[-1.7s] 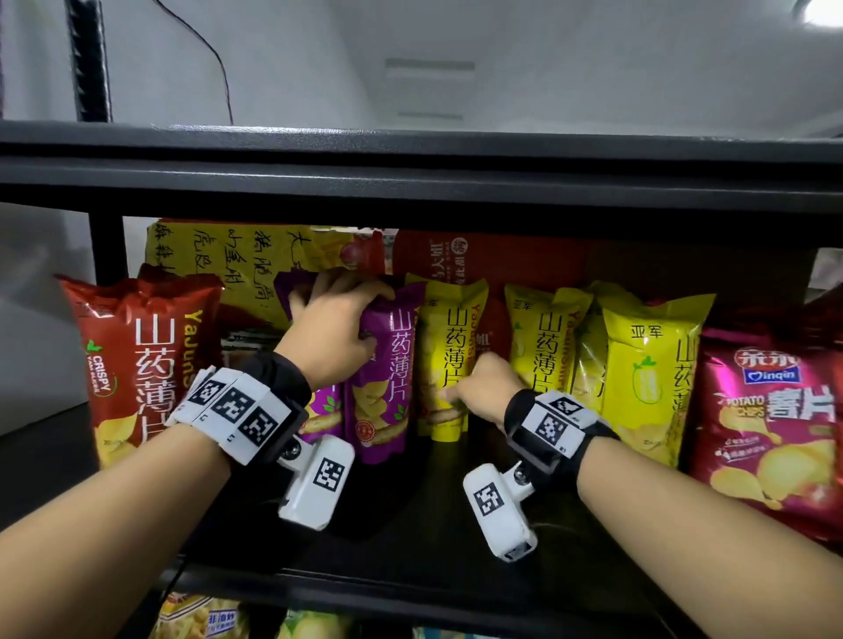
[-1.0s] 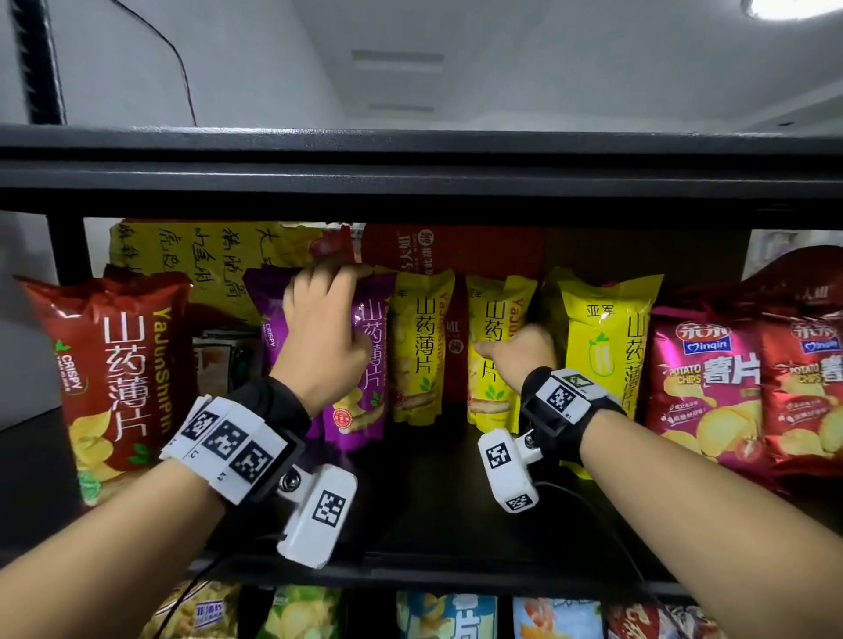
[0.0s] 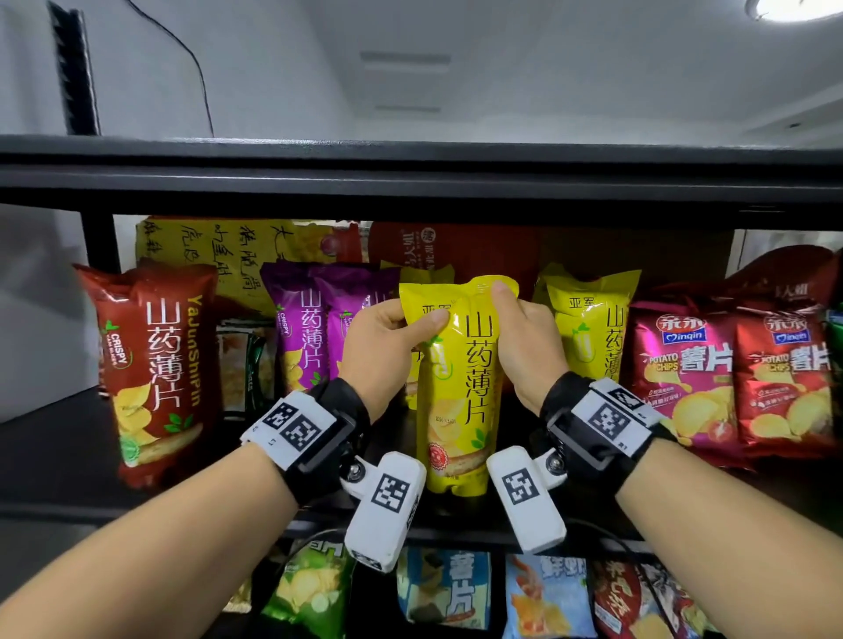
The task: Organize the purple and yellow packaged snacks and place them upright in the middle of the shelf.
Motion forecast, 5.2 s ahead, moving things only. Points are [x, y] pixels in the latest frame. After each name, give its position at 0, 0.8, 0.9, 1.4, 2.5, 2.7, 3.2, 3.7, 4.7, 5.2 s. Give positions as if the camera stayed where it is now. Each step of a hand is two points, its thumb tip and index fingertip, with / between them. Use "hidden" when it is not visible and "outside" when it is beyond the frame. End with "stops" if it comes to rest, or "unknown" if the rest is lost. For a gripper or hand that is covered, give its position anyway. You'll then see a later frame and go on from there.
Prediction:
yellow yam chips bag: [460, 385] [476, 360] [489, 338] [478, 307] [480, 372] [471, 368] [439, 355] [419, 370] [415, 371] [418, 351]
left hand: [438, 314]/[445, 312] [422, 385]/[422, 346] [421, 397]/[439, 310] [503, 352]/[497, 218] [536, 448]/[502, 415] [539, 463]/[519, 367] [480, 406]/[436, 349] [423, 367]/[425, 351] [425, 335]/[402, 301] [199, 308]/[144, 264]
right hand: [490, 278]/[477, 326] [466, 381]/[461, 365] [482, 334]/[464, 340] [537, 288]/[520, 267] [468, 430]/[493, 366] [496, 328]/[451, 365] [488, 359]/[474, 338] [453, 382]/[458, 345] [417, 447]/[419, 390] [415, 395]/[430, 371]

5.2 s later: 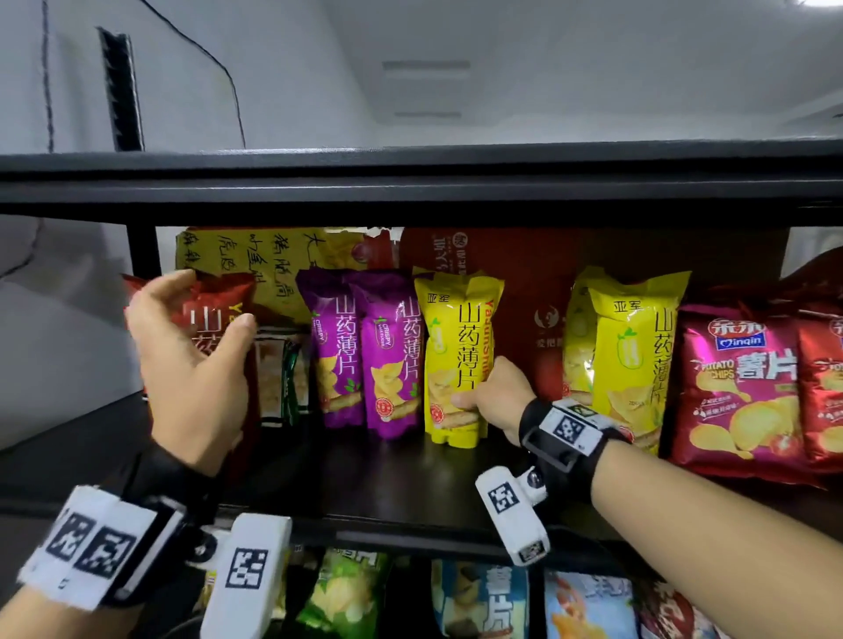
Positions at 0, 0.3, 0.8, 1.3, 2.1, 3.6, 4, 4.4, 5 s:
yellow yam chips bag: [457, 358] [445, 336] [445, 336] [445, 336] [445, 336] [464, 359] [449, 354] [456, 360] [441, 294]
red yam chips bag: [211, 323] [211, 323] [216, 379] [345, 324] [559, 320] hidden hidden hidden hidden
red yam chips bag: hidden [183, 278] [199, 282] [229, 327] [503, 367] [544, 365] [519, 354] [520, 353] [519, 333]
left hand: [244, 316]/[193, 274] [142, 348]/[100, 302] [202, 368]/[170, 345] [256, 358]/[233, 330] [528, 404]/[476, 348] [469, 321]/[456, 276] [436, 315]/[446, 273] [467, 310]/[464, 250] [629, 360]/[607, 322]
right hand: [451, 403]/[466, 378] [439, 356]/[494, 325] [214, 414]/[240, 379] [318, 380]/[343, 337] [536, 352]/[545, 343] [528, 358]/[547, 345] [513, 354]/[514, 343] [513, 356]/[537, 327] [655, 307]/[654, 317]

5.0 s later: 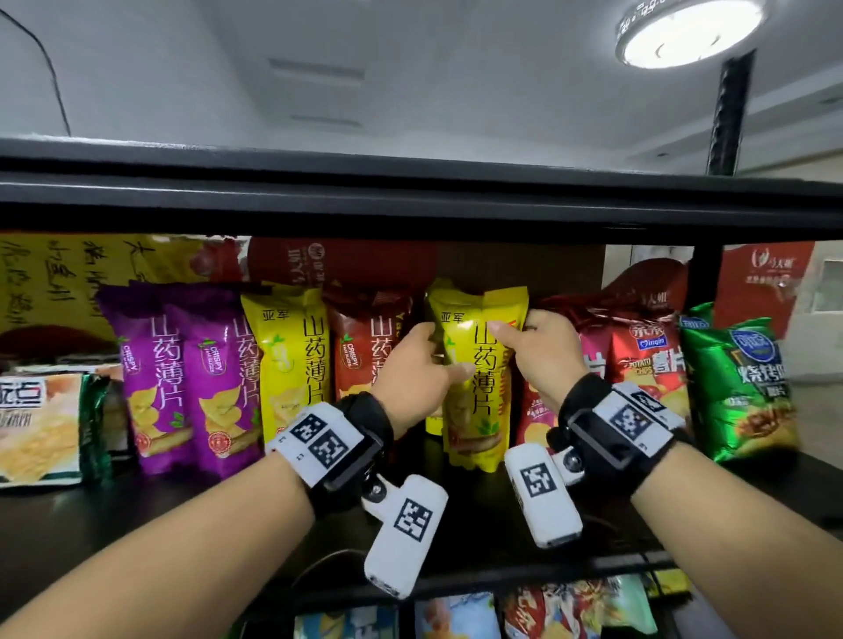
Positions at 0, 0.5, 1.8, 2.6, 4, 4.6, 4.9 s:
yellow yam chips bag: [477, 377] [361, 421] [354, 381] [337, 386] [382, 376] [336, 400] [354, 400]
left hand: [469, 371]/[452, 334] [349, 305]/[350, 322] [343, 474]/[350, 338] [369, 370]/[356, 284] [384, 499]/[372, 384] [376, 458]/[355, 396] [358, 460]/[338, 401]
right hand: [489, 319]/[490, 328] [383, 325]/[368, 337] [375, 329]/[340, 357] [357, 409]/[357, 326] [422, 378]/[395, 357] [367, 429]/[386, 380] [357, 427]/[367, 429]

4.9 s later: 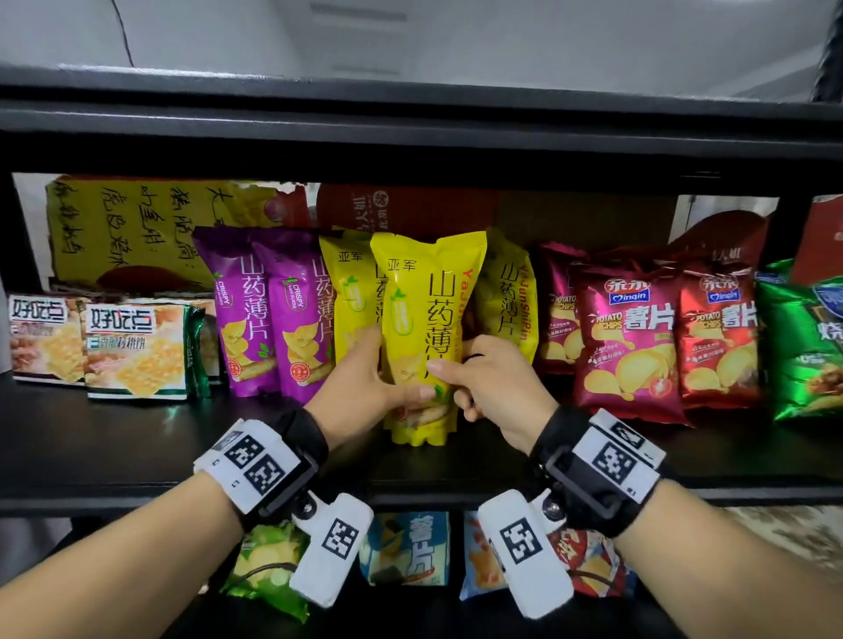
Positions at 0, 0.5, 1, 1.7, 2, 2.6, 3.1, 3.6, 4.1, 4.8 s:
yellow yam chips bag: [424, 337] [401, 327] [406, 325] [406, 325] [397, 328] [367, 329] [296, 334] [420, 281] [524, 318] [523, 288]
crumpled yellow yam chips bag: [507, 296] [505, 306] [517, 312] [479, 325] [250, 293] [135, 342] outside [3, 312] [3, 312] hidden
pink potato chips bag: [628, 343] [628, 343] [628, 343] [628, 343] [628, 343] [628, 343] [628, 343] [628, 343] [628, 343] [683, 314]
left hand: [428, 391]/[407, 339] [413, 373]/[384, 329] [426, 339]/[371, 267] [450, 363]/[456, 351] [258, 346]/[261, 325] [129, 374]/[134, 358] outside [164, 343]/[88, 288] [466, 321]/[439, 238] [487, 312]/[465, 239]
right hand: [429, 361]/[437, 364] [500, 316]/[557, 300] [549, 317]/[552, 343] [551, 312]/[512, 331] [398, 347]/[412, 351] [352, 372]/[381, 349] [278, 378]/[319, 353] [390, 337]/[423, 303] [510, 354]/[535, 337] [552, 291]/[587, 261]

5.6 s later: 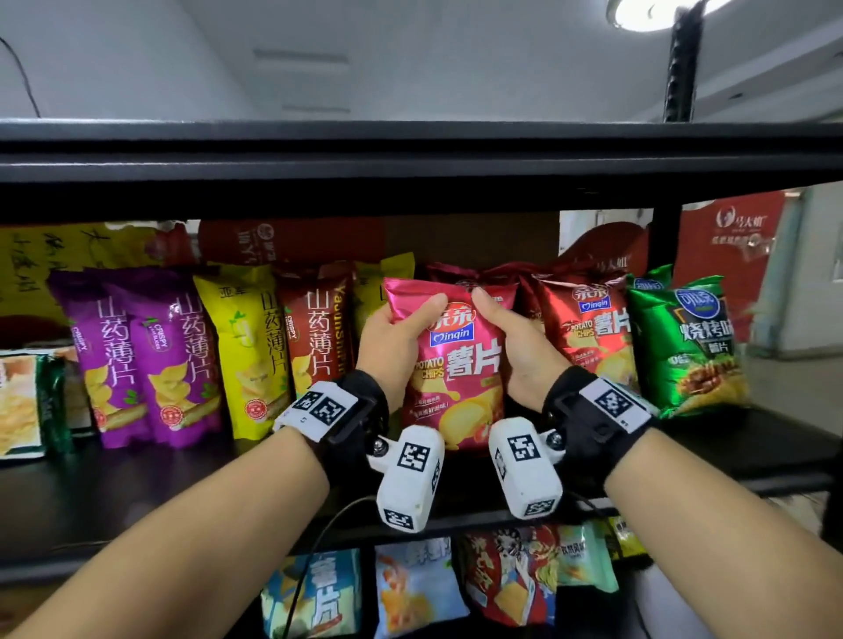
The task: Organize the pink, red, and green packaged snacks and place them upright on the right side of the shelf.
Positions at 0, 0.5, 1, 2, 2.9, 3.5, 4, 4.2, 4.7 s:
pink potato chips bag: [454, 362] [458, 372] [462, 377] [467, 349] [465, 316] [479, 327] [471, 348] [451, 332] [462, 371]
left hand: [444, 300]/[440, 307] [456, 330]/[450, 332] [466, 367]/[456, 349] [455, 422]/[436, 323] [457, 407]/[448, 369] [446, 381]/[459, 367] [463, 393]/[450, 345] [454, 382]/[423, 321] [450, 370]/[443, 349]
right hand: [466, 297]/[452, 314] [473, 312]/[460, 332] [467, 396]/[452, 363] [479, 363]/[464, 375] [465, 390]/[467, 390] [508, 342]/[461, 366] [482, 360]/[456, 382] [532, 323]/[479, 334] [494, 357]/[474, 343]

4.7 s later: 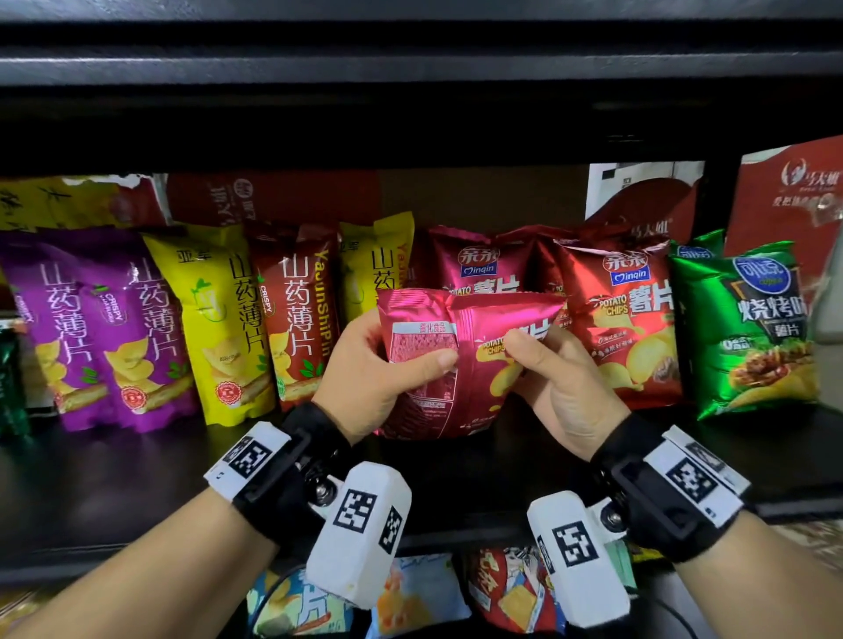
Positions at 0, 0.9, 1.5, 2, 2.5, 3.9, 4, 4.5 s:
pink potato chips bag: [461, 358] [459, 357] [471, 332] [482, 299] [447, 319] [358, 322] [361, 332] [358, 348]
left hand: [450, 354]/[443, 327] [436, 322]/[419, 292] [409, 318]/[425, 291] [447, 352]/[423, 297] [416, 349]/[415, 309] [390, 323]/[344, 276] [383, 328]/[328, 280] [374, 336]/[300, 254]
right hand: [507, 339]/[482, 320] [471, 372]/[457, 341] [519, 313]/[474, 322] [529, 309]/[498, 298] [493, 353]/[475, 346] [477, 332]/[509, 319] [480, 350]/[515, 336] [464, 314]/[485, 315]

